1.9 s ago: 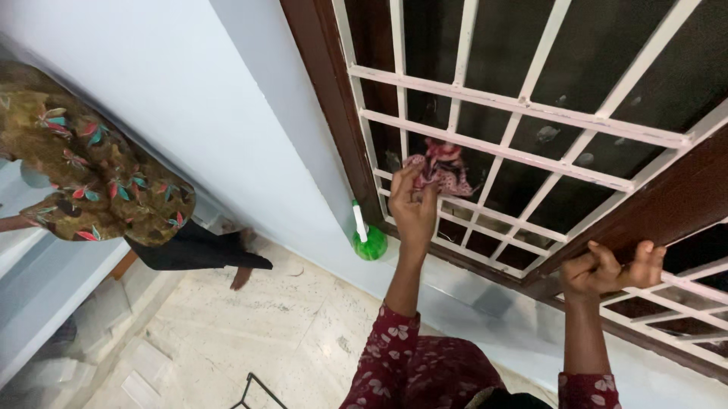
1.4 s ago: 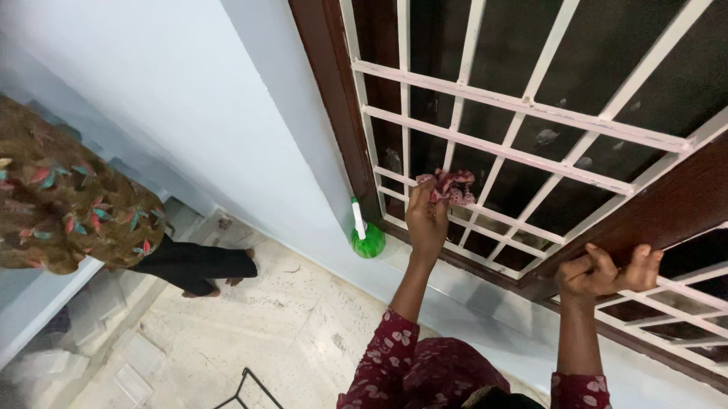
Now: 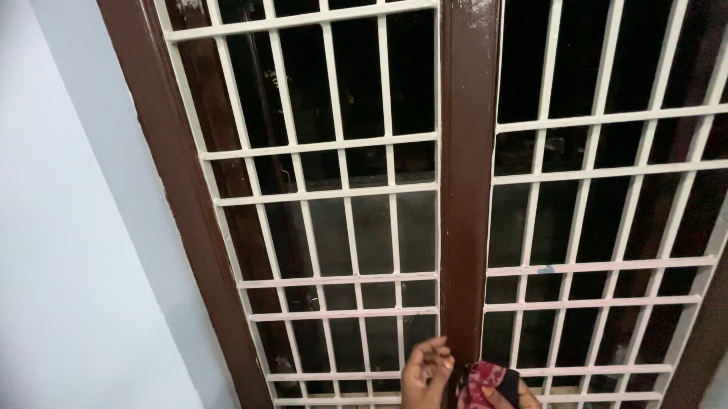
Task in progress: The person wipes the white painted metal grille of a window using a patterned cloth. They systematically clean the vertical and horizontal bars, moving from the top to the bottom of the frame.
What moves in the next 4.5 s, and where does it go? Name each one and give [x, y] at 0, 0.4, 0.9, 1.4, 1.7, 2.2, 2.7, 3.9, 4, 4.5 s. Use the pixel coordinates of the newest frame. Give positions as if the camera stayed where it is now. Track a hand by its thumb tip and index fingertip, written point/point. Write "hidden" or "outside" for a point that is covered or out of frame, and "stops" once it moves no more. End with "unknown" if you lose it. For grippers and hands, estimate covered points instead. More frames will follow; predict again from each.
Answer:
maroon patterned cloth: [485, 384] [605, 344] [566, 203] [715, 221] outside [655, 333] [551, 350] outside outside outside
left hand: [449, 362]/[444, 344] [458, 313]/[460, 302] [477, 322]/[444, 282] [485, 325]/[458, 289] [488, 327]/[455, 288] [485, 328]/[450, 292] [482, 325]/[456, 291] stops
right hand: [485, 384]/[484, 370] [615, 341]/[630, 341] [530, 224]/[532, 201] [716, 246]/[699, 223] outside [637, 333]/[638, 334] [521, 369]/[533, 360] outside outside outside

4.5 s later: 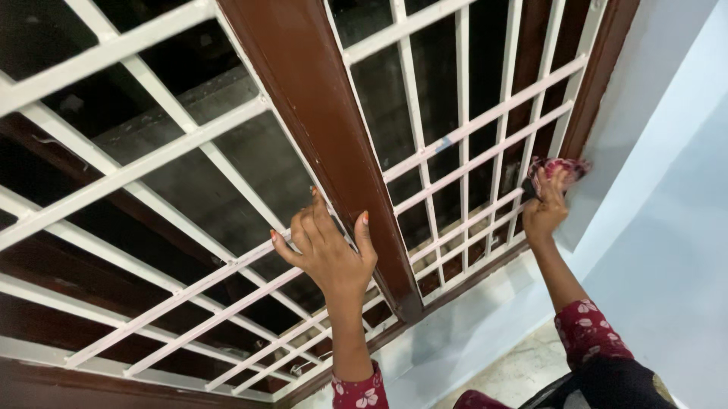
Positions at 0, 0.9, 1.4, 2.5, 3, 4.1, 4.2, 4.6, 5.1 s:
maroon patterned cloth: [555, 174] [444, 268] [540, 212] [484, 240] [440, 284] [458, 287] [454, 290] [457, 295] [470, 296]
right hand: [544, 198]/[544, 166] [455, 275]/[446, 268] [541, 223]/[539, 214] [483, 257]/[478, 240] [448, 294]/[440, 283] [469, 272]/[458, 267] [472, 273]/[456, 272] [456, 295]/[461, 279] [485, 282]/[467, 280]

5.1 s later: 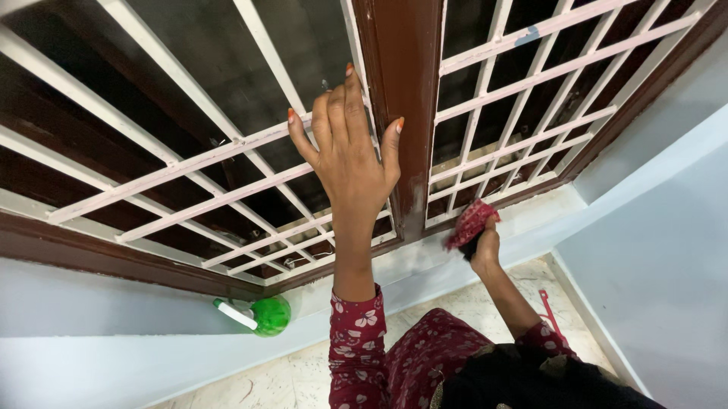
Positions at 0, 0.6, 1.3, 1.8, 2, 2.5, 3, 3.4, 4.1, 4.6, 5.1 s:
maroon patterned cloth: [471, 226] [449, 202] [468, 227] [473, 198] [471, 210] [504, 183] [498, 199] [550, 167] [621, 139] [617, 119] [547, 192]
right hand: [491, 215]/[472, 210] [448, 195]/[451, 194] [477, 225]/[484, 218] [475, 190]/[479, 192] [476, 202]/[481, 195] [506, 171]/[511, 168] [504, 201]/[509, 191] [545, 157]/[547, 159] [639, 131]/[647, 126] [609, 130]/[617, 108] [552, 181]/[556, 179]

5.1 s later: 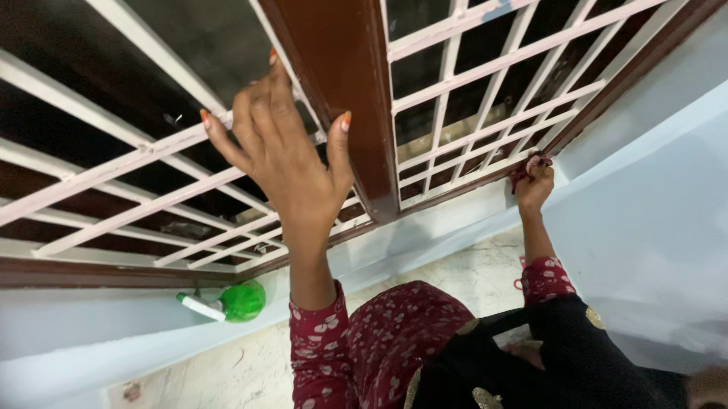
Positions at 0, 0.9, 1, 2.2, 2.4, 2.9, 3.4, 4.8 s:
maroon patterned cloth: [529, 169] [391, 230] [385, 215] [382, 231] [379, 229] [413, 213] [403, 207] outside
left hand: [344, 109]/[275, 63] [339, 116]/[267, 67] [327, 117]/[264, 70] [297, 156]/[252, 91] [301, 156]/[257, 88] [310, 146]/[260, 75] [315, 136]/[260, 67] [312, 120]/[272, 83]
right hand: [534, 158]/[539, 156] [400, 216]/[395, 207] [397, 203]/[390, 192] [397, 243]/[378, 239] [388, 231]/[382, 229] [430, 184]/[408, 186] [416, 192]/[419, 197] [665, 17]/[662, 17]

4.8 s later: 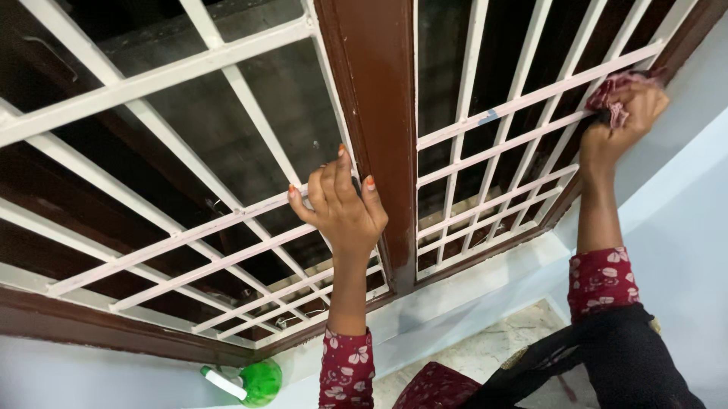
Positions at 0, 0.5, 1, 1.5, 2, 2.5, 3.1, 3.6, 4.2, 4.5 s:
maroon patterned cloth: [619, 93] [468, 167] [427, 247] [446, 197] [495, 166] [531, 174] [544, 170] [559, 164] [660, 80] [613, 158]
right hand: [613, 105]/[610, 105] [447, 183]/[458, 175] [420, 261]/[421, 257] [430, 203]/[441, 196] [490, 162]/[497, 154] [526, 181]/[530, 175] [539, 178]/[544, 171] [555, 173]/[555, 165] [669, 93]/[670, 60] [606, 172]/[606, 144]

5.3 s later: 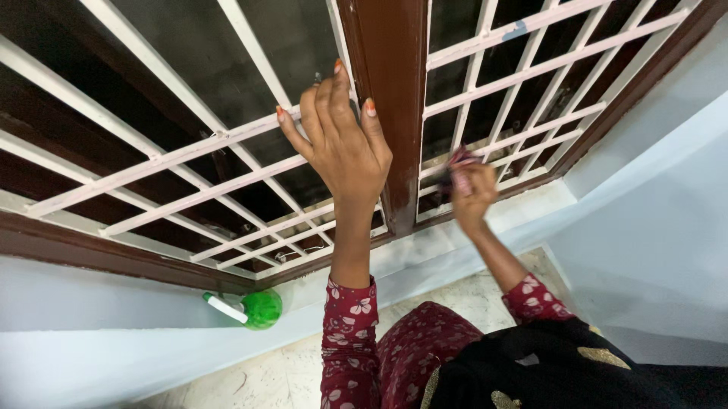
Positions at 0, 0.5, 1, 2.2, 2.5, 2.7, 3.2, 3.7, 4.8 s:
maroon patterned cloth: [458, 173] [442, 190] [580, 142] [522, 176] [536, 164] [535, 163] [527, 169] [497, 181] [487, 183]
right hand: [459, 173]/[456, 168] [442, 196]/[442, 188] [590, 143]/[598, 138] [527, 172]/[524, 169] [527, 170]/[529, 165] [530, 154]/[526, 159] [526, 171]/[521, 178] [508, 185]/[512, 174] [491, 183]/[494, 185]

